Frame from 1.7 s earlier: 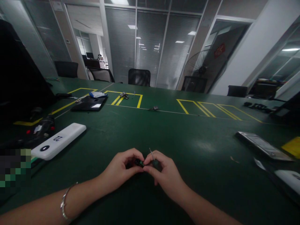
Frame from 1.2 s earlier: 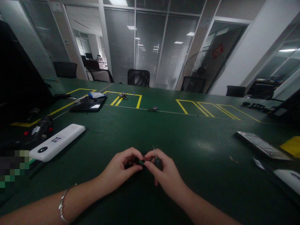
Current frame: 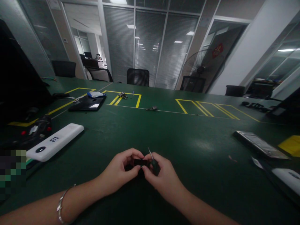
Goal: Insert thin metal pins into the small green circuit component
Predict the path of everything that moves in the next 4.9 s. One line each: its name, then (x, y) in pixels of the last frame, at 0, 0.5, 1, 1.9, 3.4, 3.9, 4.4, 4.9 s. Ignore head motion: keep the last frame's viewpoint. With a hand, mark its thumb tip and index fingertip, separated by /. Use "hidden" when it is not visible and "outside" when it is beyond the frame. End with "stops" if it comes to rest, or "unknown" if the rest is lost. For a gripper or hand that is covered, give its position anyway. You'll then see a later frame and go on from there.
small black and green circuit component: (141, 163) (141, 163) (135, 153) (138, 156) (137, 157) (138, 155) (138, 154) (136, 151)
left hand: (142, 169)/(146, 161) (142, 168)/(146, 163) (137, 156)/(141, 151) (137, 156)/(139, 155) (140, 161)/(139, 157) (139, 157)/(139, 155) (141, 161)/(141, 150) (134, 148)/(140, 147)
right hand: (144, 168)/(142, 164) (144, 167)/(144, 165) (153, 154)/(146, 155) (149, 164)/(140, 154) (149, 164)/(141, 154) (150, 161)/(143, 153) (145, 164)/(141, 163) (151, 156)/(145, 151)

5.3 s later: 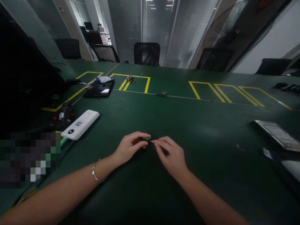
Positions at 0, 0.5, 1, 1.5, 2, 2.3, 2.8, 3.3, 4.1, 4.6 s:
small black and green circuit component: (146, 139) (146, 143) (144, 140) (145, 152) (144, 151) (143, 157) (141, 150) (139, 149) (136, 142) (137, 140)
small screwdriver with dark green handle: (161, 148) (160, 150) (161, 148) (165, 145) (160, 146) (157, 148) (152, 149) (146, 147) (144, 142) (146, 142)
left hand: (147, 143)/(150, 136) (146, 147)/(150, 141) (145, 144)/(148, 137) (146, 159)/(152, 158) (146, 161)/(152, 151) (143, 175)/(147, 150) (139, 159)/(144, 147) (139, 157)/(144, 146) (138, 151)/(140, 139) (138, 149)/(141, 138)
right hand: (157, 145)/(152, 142) (155, 147)/(151, 145) (156, 146)/(152, 144) (160, 143)/(157, 139) (155, 147)/(153, 143) (152, 157)/(153, 148) (148, 158)/(150, 153) (140, 152)/(141, 147) (138, 145)/(138, 141) (139, 144)/(138, 139)

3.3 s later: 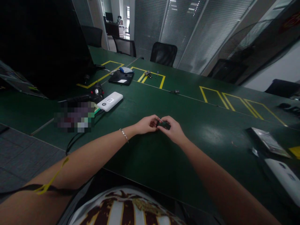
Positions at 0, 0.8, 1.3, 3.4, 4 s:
left hand: (157, 130)/(162, 123) (157, 125)/(160, 118) (157, 124)/(161, 117) (156, 123)/(158, 118) unknown

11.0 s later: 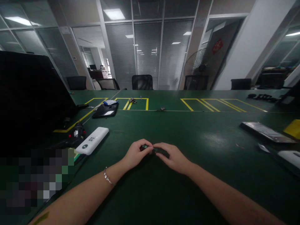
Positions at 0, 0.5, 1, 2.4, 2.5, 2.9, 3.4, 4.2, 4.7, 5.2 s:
small black and green circuit component: (145, 147) (148, 144) (150, 145) (149, 141) (148, 142) (150, 142) (151, 144) (156, 153) (156, 152) (155, 155)
small screwdriver with dark green handle: (159, 151) (161, 149) (164, 149) (163, 147) (163, 147) (164, 147) (166, 148) (166, 146) (164, 147) (165, 149)
left hand: (153, 148)/(154, 149) (151, 147)/(154, 142) (152, 147)/(154, 143) (151, 145)/(152, 139) (150, 145)/(153, 140) (151, 145)/(154, 141) (150, 146)/(155, 143) (155, 154)/(162, 156) (156, 154)/(161, 153) (163, 167)/(156, 155)
right hand: (158, 155)/(152, 148) (159, 152)/(155, 149) (161, 151)/(155, 146) (161, 149)/(156, 145) (161, 149)/(157, 144) (161, 149)/(156, 145) (161, 150)/(156, 146) (162, 146)/(157, 143) (161, 146)/(157, 143) (164, 158)/(159, 150)

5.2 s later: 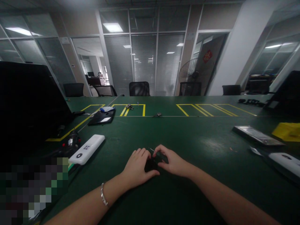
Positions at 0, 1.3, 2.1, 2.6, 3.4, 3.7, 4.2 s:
small black and green circuit component: (151, 162) (151, 159) (150, 156) (152, 155) (146, 151) stops
left hand: (159, 174)/(152, 162) (154, 168)/(154, 155) (152, 160)/(155, 157) (153, 161)/(157, 156) (147, 151)/(150, 147) (148, 153)/(151, 148) (148, 154)/(151, 151)
right hand: (160, 165)/(154, 156) (156, 164)/(153, 157) (157, 161)/(153, 157) (157, 159)/(154, 155) (156, 159)/(149, 150) stops

